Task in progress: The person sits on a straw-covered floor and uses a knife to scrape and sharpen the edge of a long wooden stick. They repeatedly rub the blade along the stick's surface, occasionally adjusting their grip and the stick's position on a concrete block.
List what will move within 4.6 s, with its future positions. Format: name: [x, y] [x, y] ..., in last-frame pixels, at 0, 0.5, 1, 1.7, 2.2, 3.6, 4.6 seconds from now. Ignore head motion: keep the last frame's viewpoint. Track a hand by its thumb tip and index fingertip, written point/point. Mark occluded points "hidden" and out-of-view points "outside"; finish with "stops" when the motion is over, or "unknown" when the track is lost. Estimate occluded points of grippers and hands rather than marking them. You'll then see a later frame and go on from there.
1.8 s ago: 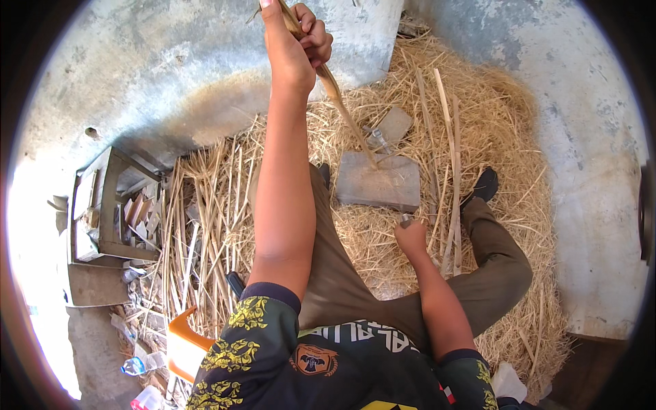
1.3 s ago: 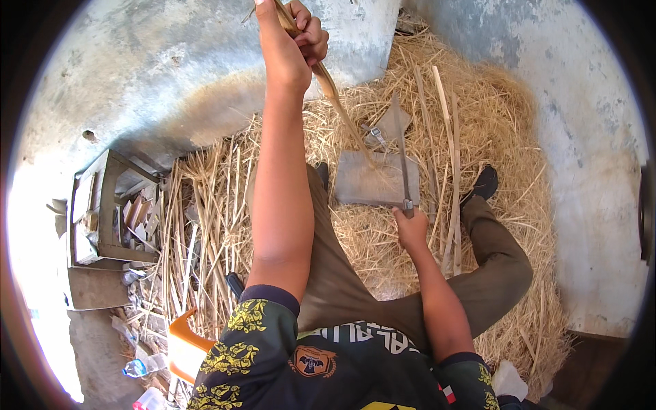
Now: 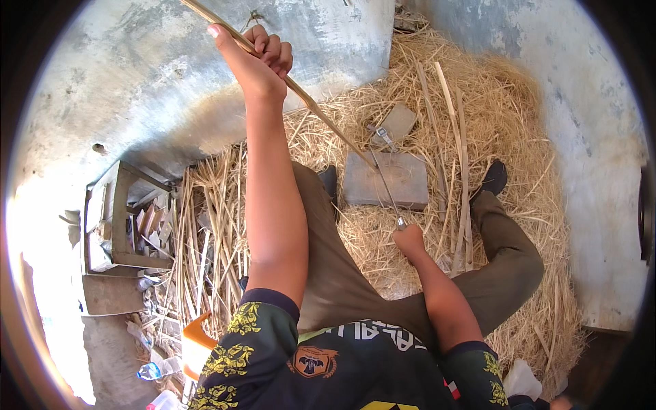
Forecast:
long machete knife: [387, 191] [423, 149] [392, 185] [388, 193] [396, 199] [388, 191] [385, 192]
right hand: [395, 231]/[401, 238] [404, 201]/[407, 213] [392, 223]/[398, 232] [388, 230]/[398, 236] [402, 228]/[407, 232] [396, 223]/[402, 229] [397, 230]/[403, 236]

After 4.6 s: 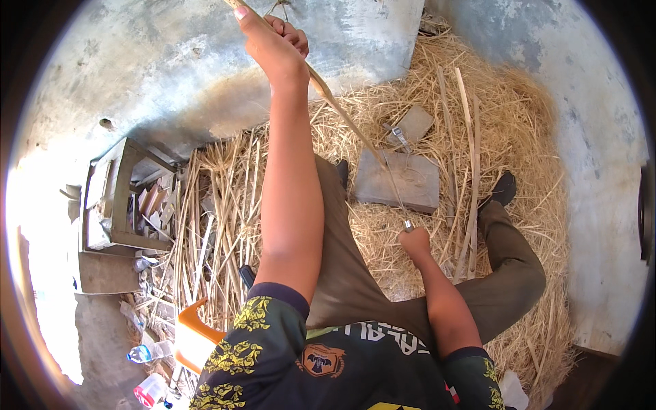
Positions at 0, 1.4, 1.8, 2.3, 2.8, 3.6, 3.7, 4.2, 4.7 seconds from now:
long machete knife: [396, 191] [398, 193] [406, 185] [400, 195] [415, 165] [406, 164] [413, 162] [409, 156] [406, 168]
left hand: [236, 15]/[277, 31] [233, 10]/[271, 32] [235, 17]/[270, 34] [234, 17]/[268, 33] [226, 25]/[261, 37] [221, 20]/[264, 38] [232, 9]/[277, 35] stops
right hand: [404, 230]/[409, 237] [409, 230]/[415, 236] [397, 221]/[401, 227] [409, 229]/[415, 232] [406, 210]/[409, 219] [403, 211]/[405, 221] [404, 212]/[407, 220] [400, 209]/[403, 219] [398, 218]/[401, 225]

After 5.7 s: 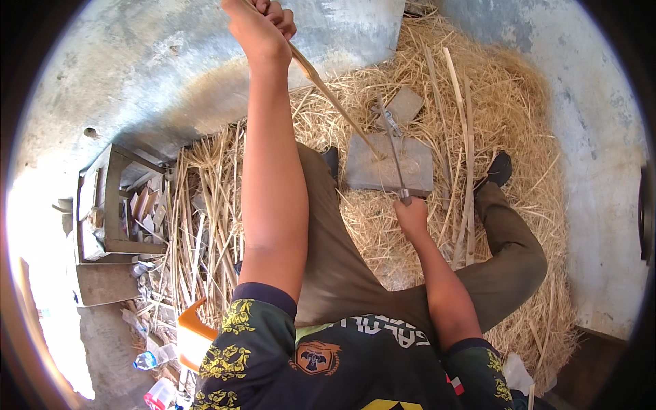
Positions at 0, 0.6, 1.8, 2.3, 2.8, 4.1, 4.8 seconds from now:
long bamboo stick: [308, 69] [308, 67] [308, 68] [310, 73] [314, 71] outside outside
long machete knife: [395, 156] [410, 146] [394, 176] [397, 166] [396, 166] [393, 146] [379, 131]
left hand: outside/[254, 16] outside/[252, 14] outside/[259, 8] [212, 5]/[251, 18] [219, 1]/[257, 15] outside/[312, 3] outside/[324, 1]
right hand: [396, 202]/[402, 212] [401, 198]/[405, 207] [392, 212]/[396, 220] [393, 206]/[397, 215] [392, 207]/[395, 216] [396, 199]/[402, 212] [382, 187]/[387, 199]

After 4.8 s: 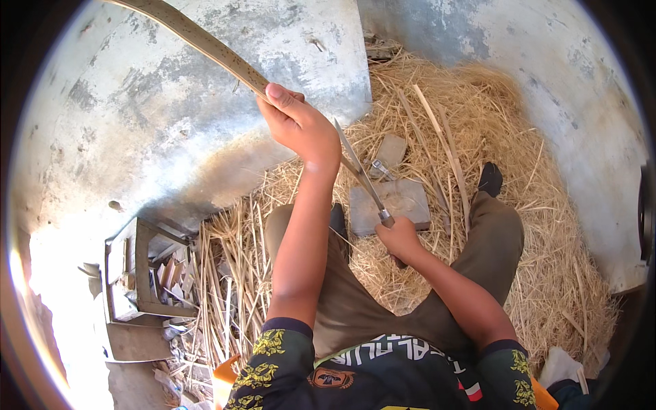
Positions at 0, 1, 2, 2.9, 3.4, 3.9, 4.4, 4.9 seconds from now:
long bamboo stick: [256, 82] [319, 141] [347, 144] [313, 142] [307, 140] [309, 139] [301, 141] [309, 141]
long machete knife: [366, 181] [384, 209] [374, 191] [374, 200] [368, 196] [373, 203] [384, 213] [388, 215]
left hand: [269, 89]/[289, 94] [248, 90]/[274, 97] [277, 88]/[308, 99] [237, 99]/[271, 104] [224, 98]/[270, 107] [221, 97]/[269, 106] [213, 104]/[259, 109] [223, 101]/[267, 105]
right hand: [378, 227]/[386, 237] [385, 244]/[388, 252] [375, 233]/[380, 243] [378, 241]/[381, 249] [379, 237]/[384, 245] [380, 241]/[386, 248] [390, 248]/[394, 255] [391, 244]/[393, 253]

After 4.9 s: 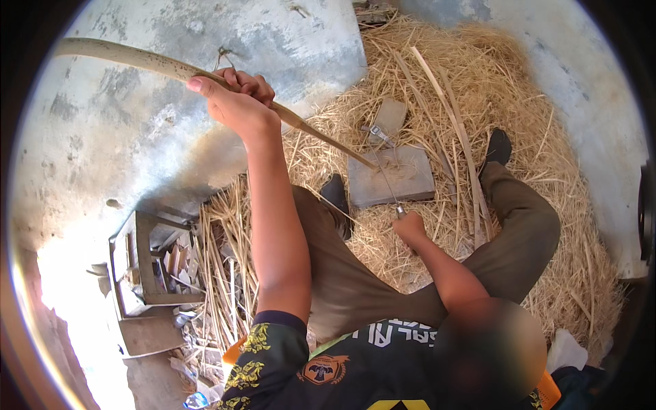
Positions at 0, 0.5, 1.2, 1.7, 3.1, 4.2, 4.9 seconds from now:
long bamboo stick: [284, 114] [277, 115] [301, 112] [226, 65] [208, 77] [211, 75] [218, 63]
long machete knife: [388, 184] [389, 184] [362, 168] [366, 161] [357, 149] [378, 169] [379, 125]
left hand: [183, 87]/[234, 82] [176, 97]/[227, 87] [199, 70]/[260, 75] [211, 86]/[269, 84] [211, 91]/[257, 89] [200, 89]/[257, 86] [208, 81]/[267, 85]
right hand: [393, 216]/[395, 225] [396, 218]/[400, 225] [373, 220]/[383, 231] [391, 221]/[399, 231] [385, 203]/[397, 214] [392, 211]/[401, 216] [400, 200]/[407, 207]

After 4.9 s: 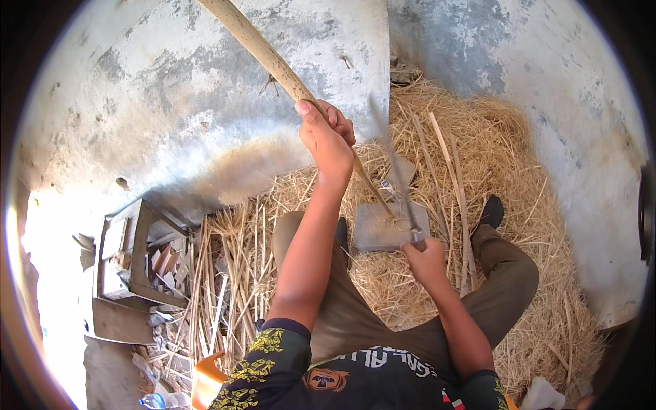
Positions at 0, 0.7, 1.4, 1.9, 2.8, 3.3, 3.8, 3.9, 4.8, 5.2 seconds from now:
long bamboo stick: [300, 92] [308, 95] [320, 96] [308, 99] [318, 99] [317, 97] [359, 155] [360, 155] [361, 158] [354, 155]
long machete knife: [399, 179] [457, 161] [398, 215] [395, 217] [393, 199] [393, 210] [385, 198] [386, 198] [432, 176] [441, 163]
left hand: [292, 104]/[330, 124] [305, 108]/[340, 127] [325, 104]/[346, 118] [315, 104]/[331, 111] [322, 104]/[342, 116] [317, 102]/[339, 115] [296, 96]/[333, 116] [298, 96]/[336, 117] [305, 98]/[337, 115] [299, 95]/[331, 116]
right hand: [405, 245]/[409, 252] [411, 237]/[414, 248] [403, 247]/[408, 258] [399, 254]/[405, 265] [396, 242]/[403, 251] [398, 251]/[400, 258] [397, 245]/[401, 255] [397, 247]/[403, 256] [404, 242]/[406, 252] [414, 231]/[418, 242]

